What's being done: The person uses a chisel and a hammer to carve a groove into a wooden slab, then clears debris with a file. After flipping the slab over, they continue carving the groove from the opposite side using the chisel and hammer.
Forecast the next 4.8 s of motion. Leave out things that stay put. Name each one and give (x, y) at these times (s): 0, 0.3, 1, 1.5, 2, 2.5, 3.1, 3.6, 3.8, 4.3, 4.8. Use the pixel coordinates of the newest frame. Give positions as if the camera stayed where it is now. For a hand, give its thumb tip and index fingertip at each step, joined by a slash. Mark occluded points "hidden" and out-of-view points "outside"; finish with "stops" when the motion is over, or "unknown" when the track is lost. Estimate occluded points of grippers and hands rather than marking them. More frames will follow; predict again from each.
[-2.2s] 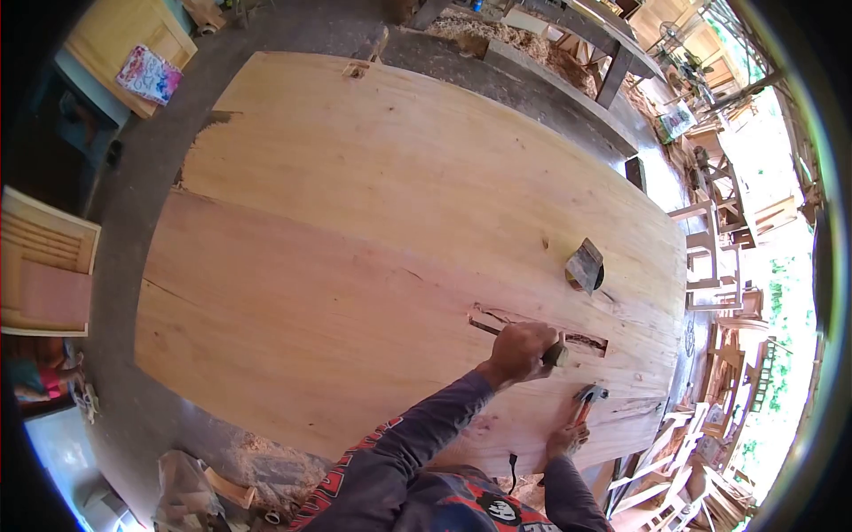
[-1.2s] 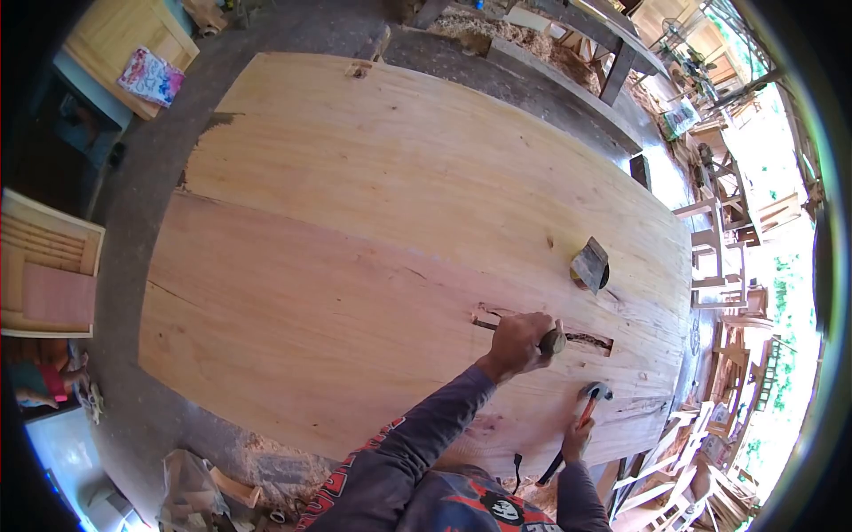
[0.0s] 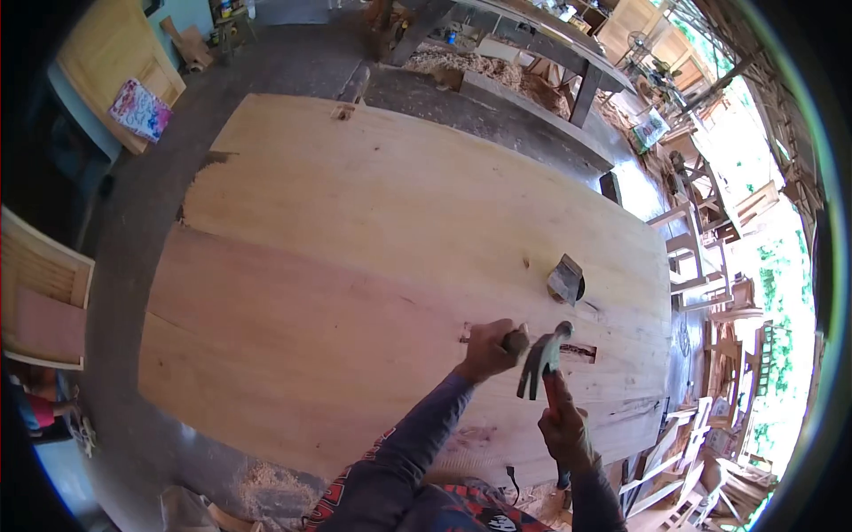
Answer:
claw hammer with orange and black handle: (555, 392) (550, 436) (534, 448) (533, 448) (534, 448) (532, 448) (605, 399) (548, 385) (563, 411) (540, 457) (538, 458)
wooden-handled chisel: (503, 340) (517, 285) (498, 314) (492, 310) (495, 312) (495, 313) (490, 323) (486, 331) (451, 299) (497, 330) (486, 332)
left hand: (526, 331)/(511, 339) (532, 285)/(525, 275) (517, 291)/(506, 308) (509, 289)/(499, 305) (514, 293)/(503, 308) (514, 297)/(503, 310) (508, 319)/(503, 317) (507, 320)/(498, 323) (451, 267)/(444, 269) (510, 312)/(496, 320) (496, 307)/(483, 318)
right hand: (549, 418)/(558, 371) (545, 454)/(559, 420) (527, 462)/(545, 434) (525, 461)/(544, 433) (526, 460)/(545, 432) (524, 461)/(544, 433) (588, 415)/(622, 377) (545, 400)/(554, 363) (552, 427)/(573, 387) (536, 473)/(546, 443) (533, 473)/(545, 442)

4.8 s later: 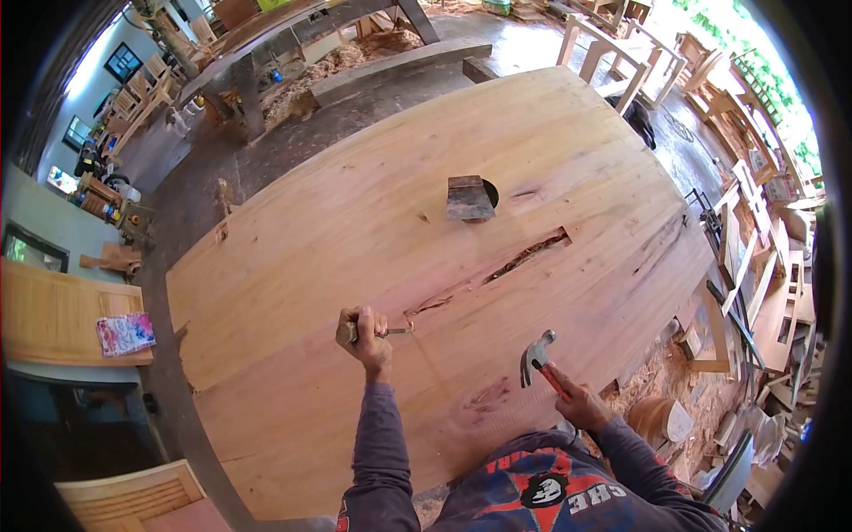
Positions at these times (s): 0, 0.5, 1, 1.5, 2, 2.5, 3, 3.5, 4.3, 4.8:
claw hammer with orange and black handle: (558, 386) (549, 351) (448, 333) (480, 326) (480, 324) (394, 331) (533, 344) (562, 356) stops
wooden-handled chisel: (373, 332) (376, 336) (374, 336) (372, 335) (378, 339) (383, 342) (360, 328) (361, 309) (349, 313) (350, 303)
left hand: (363, 308)/(363, 322) (374, 316)/(376, 329) (366, 312)/(369, 327) (368, 315)/(370, 326) (390, 317)/(395, 319) (393, 316)/(390, 324) (345, 309)/(344, 320) (356, 290)/(356, 301) (325, 303)/(332, 315) (332, 295)/(338, 303)
right hand: (562, 403)/(556, 365) (556, 369)/(545, 327) (483, 350)/(433, 300) (507, 349)/(472, 292) (511, 348)/(469, 287) (443, 347)/(384, 320) (540, 366)/(529, 326) (558, 371)/(560, 338) stops

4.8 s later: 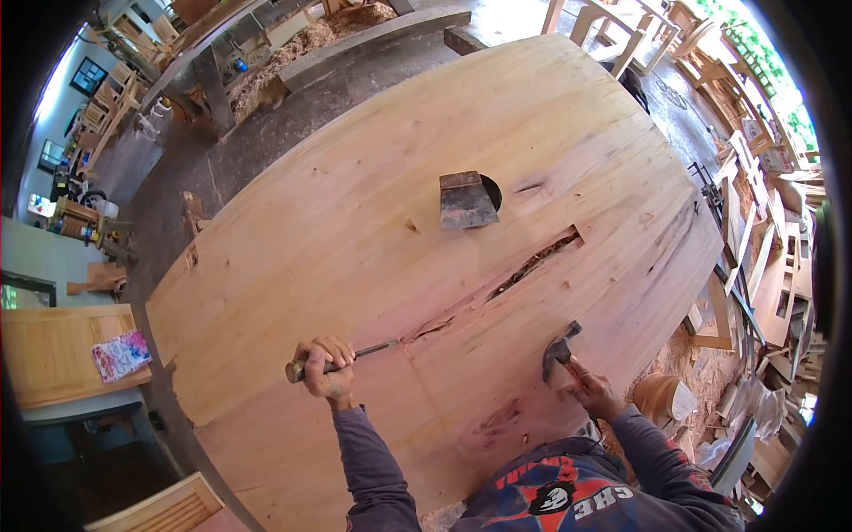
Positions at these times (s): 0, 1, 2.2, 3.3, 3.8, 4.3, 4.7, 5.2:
claw hammer with orange and black handle: (575, 374) (576, 375) (396, 406) (596, 384) stops
wooden-handled chisel: (338, 358) (339, 356) hidden (433, 374) (355, 359) (346, 351) (341, 352) (351, 354)
left hand: (316, 353)/(324, 359) (304, 334)/(320, 349) (362, 329)/(358, 340) (468, 361)/(451, 374) (364, 332)/(364, 339) (326, 329)/(328, 344) (319, 332)/(322, 344) (341, 330)/(342, 343)
right hand: (570, 390)/(574, 356) (571, 392)/(576, 358) (437, 418)/(367, 406) (601, 403)/(596, 369) (600, 398)/(595, 363) stops

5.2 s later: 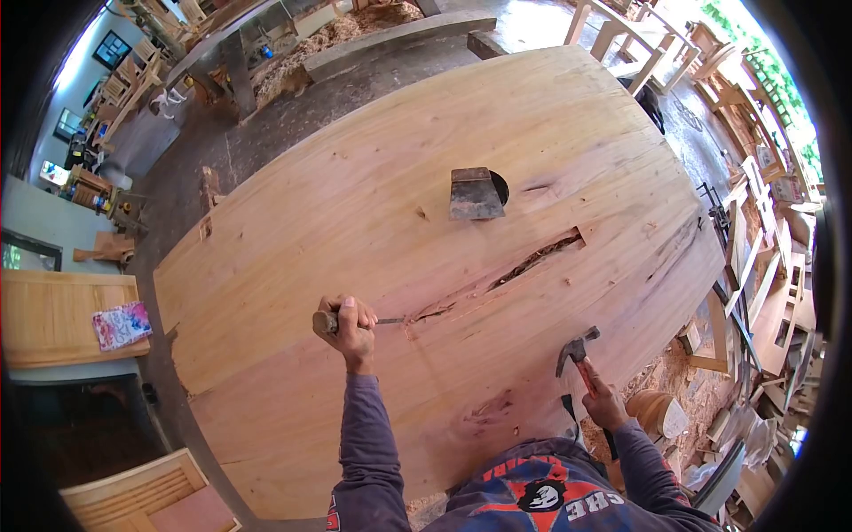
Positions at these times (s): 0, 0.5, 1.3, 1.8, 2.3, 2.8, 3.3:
claw hammer with orange and black handle: (587, 378) (587, 379) (432, 366) (477, 346) (550, 349) (469, 341) (595, 361)
wooden-handled chisel: (353, 322) (358, 324) (382, 324) (342, 303) (395, 322) (359, 346) (332, 364)
left hand: (346, 298)/(346, 311) (352, 301)/(352, 313) (400, 307)/(395, 318) (324, 274)/(325, 287) (400, 297)/(395, 315) (417, 288)/(411, 289) (281, 377)/(299, 372)
right hand: (589, 398)/(589, 358) (589, 397)/(590, 359) (467, 379)/(411, 353) (495, 371)/(464, 322) (556, 374)/(551, 319) (494, 367)/(460, 318) (597, 376)/(596, 348)

